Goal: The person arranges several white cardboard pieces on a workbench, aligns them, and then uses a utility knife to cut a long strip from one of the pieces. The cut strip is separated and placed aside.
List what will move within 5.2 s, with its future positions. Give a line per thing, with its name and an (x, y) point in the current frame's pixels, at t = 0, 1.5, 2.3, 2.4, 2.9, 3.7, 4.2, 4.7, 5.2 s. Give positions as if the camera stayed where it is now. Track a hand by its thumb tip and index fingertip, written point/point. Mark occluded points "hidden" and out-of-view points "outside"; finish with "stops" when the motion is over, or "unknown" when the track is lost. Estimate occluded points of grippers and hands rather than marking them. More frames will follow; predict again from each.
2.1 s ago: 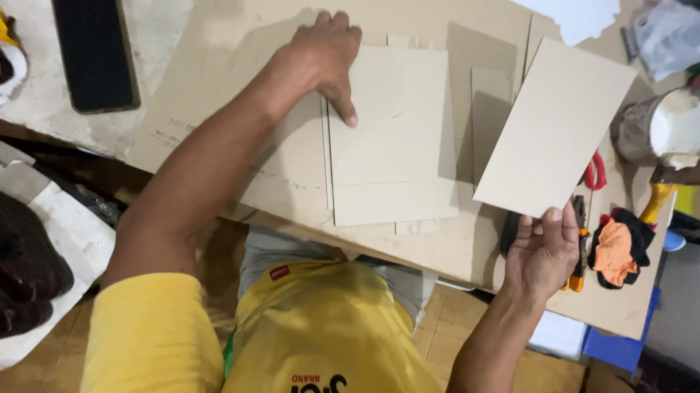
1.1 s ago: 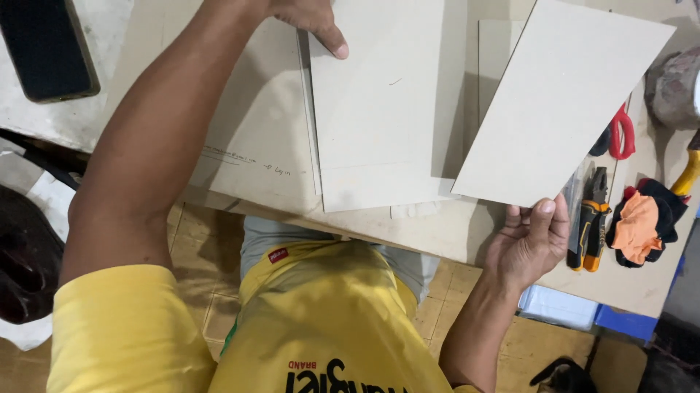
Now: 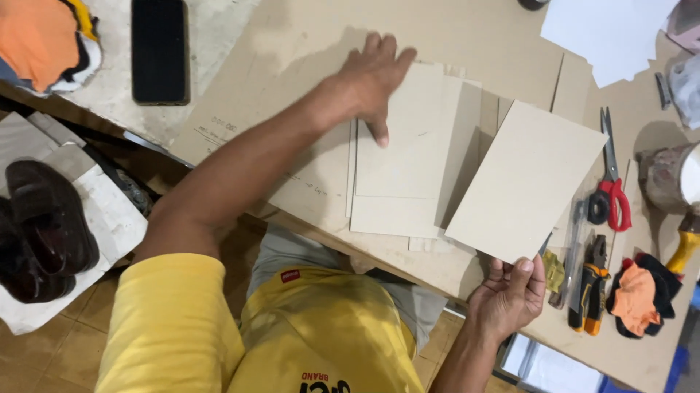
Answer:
smaller cardboard sheet: (527, 182) (428, 133) (302, 36) (301, 35) (310, 34) outside (313, 16) (304, 22) (327, 43)
larger cardboard sheet: (413, 151) (429, 149) outside outside outside outside outside outside (334, 2)
left hand: (383, 142)/(412, 52) (400, 74)/(393, 55) (245, 49)/(194, 23) (246, 46)/(196, 23) (249, 51)/(224, 35) (283, 73)/(259, 53) (253, 94)/(221, 58) (252, 95)/(222, 66) (241, 58)/(229, 37)
right hand: (529, 264)/(538, 257) (460, 202)/(475, 196) (365, 33)/outside (385, 44)/(411, 17) (366, 58)/(365, 52) (358, 50)/(362, 62) (325, 63)/(334, 93) (320, 75)/(330, 100) (422, 66)/(427, 75)

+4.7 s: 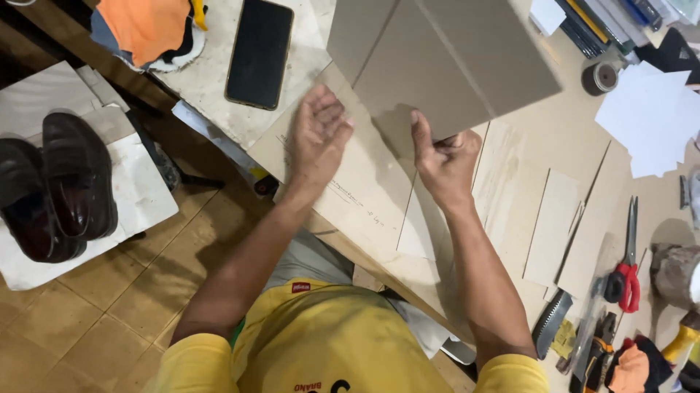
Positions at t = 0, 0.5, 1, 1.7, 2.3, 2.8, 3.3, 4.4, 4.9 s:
smaller cardboard sheet: (421, 71) (446, 100) (449, 62) (448, 50) (463, 64) (440, 157) (475, 207) (470, 208) (467, 207)
larger cardboard sheet: (443, 49) (467, 68) (491, 35) (484, 37) (494, 50) (464, 144) (497, 191) stops
left hand: (349, 121)/(325, 86) (377, 99)/(368, 76) (396, 46)/(381, 3) (393, 51)/(359, 8) (405, 60)/(376, 11) (395, 149)/(380, 77) (414, 200)/(388, 112) (412, 199)/(400, 119) (410, 199)/(401, 138)
right hand: (420, 120)/(422, 144) (516, 137)/(517, 145) (500, 80)/(527, 72) (486, 85)/(507, 75) (492, 117)/(524, 121) (497, 207)/(551, 216) (514, 251)/(560, 264) (519, 269)/(565, 268) (499, 282)/(520, 262)

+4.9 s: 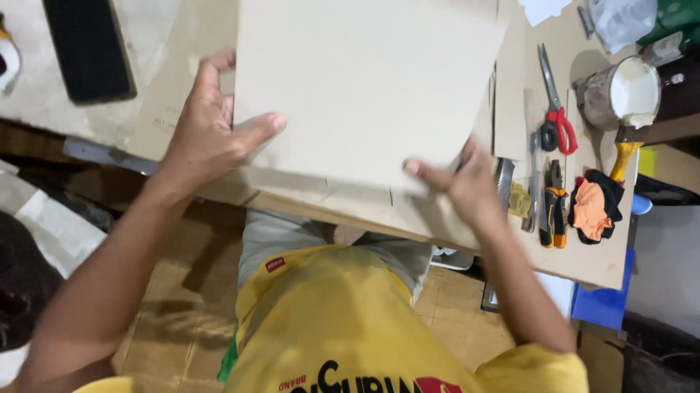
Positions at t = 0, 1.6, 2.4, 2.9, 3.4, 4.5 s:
smaller cardboard sheet: (345, 104) (374, 102) (369, 92) (372, 104) (365, 117) (361, 93)
larger cardboard sheet: (366, 76) (390, 118) (388, 107) (389, 114) (381, 129) (378, 109)
left hand: (281, 118)/(245, 60) (360, 70)/(366, 37) unknown
right hand: (406, 163)/(429, 140) (392, 230)/(372, 202) (364, 122)/(364, 100) (358, 128)/(363, 96) (368, 115)/(363, 90) (360, 124)/(358, 95)

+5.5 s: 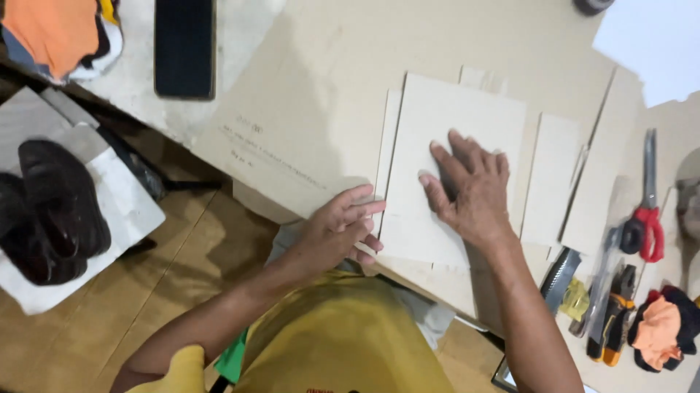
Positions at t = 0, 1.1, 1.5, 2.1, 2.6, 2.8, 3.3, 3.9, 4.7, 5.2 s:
smaller cardboard sheet: (440, 151) (442, 152) (440, 154) (438, 153) (434, 156) (438, 155) (436, 152) (442, 149) (448, 159) (461, 163)
larger cardboard sheet: (453, 171) (455, 175) (448, 177) (449, 178) (448, 178) (452, 179) (455, 177) (456, 172) (457, 180) (461, 187)
utility knife: (559, 282) (559, 282) (559, 282) (561, 278) (552, 289) (538, 308) (517, 234) (537, 164) (600, 322) outside
long cardboard strip: (602, 162) (602, 162) (602, 162) (602, 162) (602, 162) (602, 162) (602, 162) (602, 162) (536, 178) (456, 278)
left hand: (373, 222)/(369, 187) (412, 103)/(412, 77) (433, 158)/(475, 109) (455, 211)/(469, 132) (449, 209)/(470, 127) (451, 211)/(460, 139) (453, 214)/(468, 130) (454, 210)/(471, 126) (453, 217)/(472, 130) (449, 218)/(470, 136)
right hand: (422, 183)/(431, 150) (427, 178)/(437, 148) (433, 181)/(436, 146) (550, 291)/(580, 276) (536, 314)/(562, 298) (536, 343)/(558, 316) (509, 256)/(514, 234) (532, 175)/(561, 148) (566, 304)/(555, 310) (502, 387)/(493, 370)

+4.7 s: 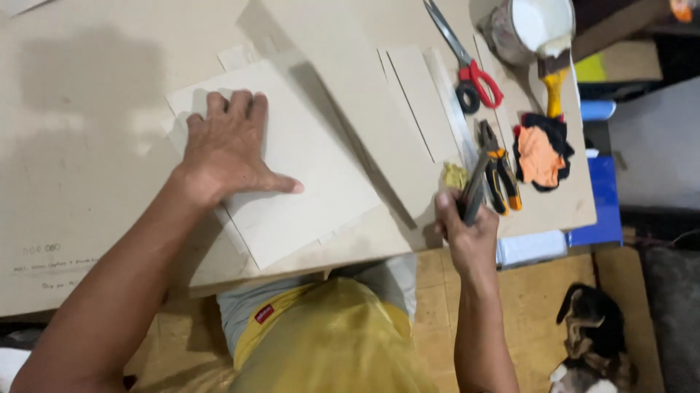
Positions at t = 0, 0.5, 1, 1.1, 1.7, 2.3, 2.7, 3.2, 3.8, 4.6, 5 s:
smaller cardboard sheet: (252, 147) (269, 142) (253, 148) stops
utility knife: (475, 188) (471, 287) (447, 361) (445, 358) (447, 361) (448, 359) (449, 358) (445, 360) stops
long cardboard strip: (355, 104) (359, 232) (356, 295) stops
left hand: (294, 193)/(257, 106) (296, 194)/(261, 112) (310, 205)/(264, 108) stops
right hand: (441, 194)/(439, 203) (441, 295)/(433, 283) (418, 364)/(413, 350) (416, 362)/(412, 348) (418, 362)/(414, 351) (418, 359)/(414, 351) (417, 359)/(415, 349) stops

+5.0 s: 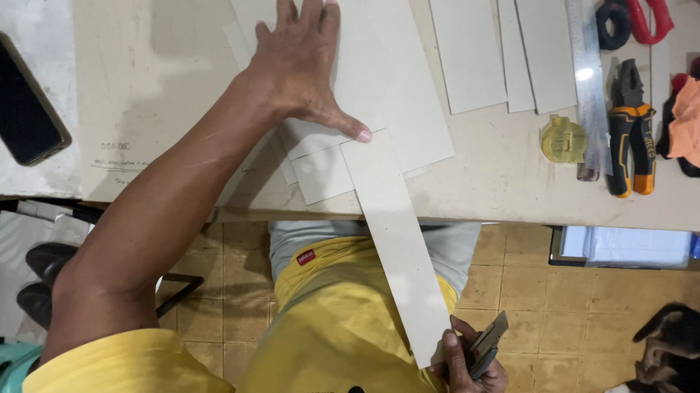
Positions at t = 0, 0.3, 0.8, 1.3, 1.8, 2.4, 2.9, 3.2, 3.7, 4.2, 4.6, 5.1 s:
utility knife: (487, 345) (487, 345) (487, 344) (487, 344) (484, 340) (456, 149) outside outside outside (377, 96) (398, 162) (403, 171)
left hand: (365, 144)/(334, 21) (364, 148)/(334, 12) (364, 146)/(332, 14) (364, 145)/(332, 15) (365, 147)/(332, 12) (362, 144)/(328, 2) (357, 141)/(331, 14) (357, 141)/(332, 14) (355, 141)/(333, 18) (363, 146)/(334, 19) (366, 144)/(333, 18) (367, 147)/(331, 26)
right hand: (451, 334)/(451, 324) (451, 334)/(451, 323) (449, 335)/(449, 323) (450, 334)/(450, 322) (449, 332)/(448, 322) (450, 185)/(462, 140) (356, 23)/outside (361, 24)/outside (356, 28)/outside (380, 122)/(385, 72) (405, 191)/(408, 141) (408, 203)/(415, 153)

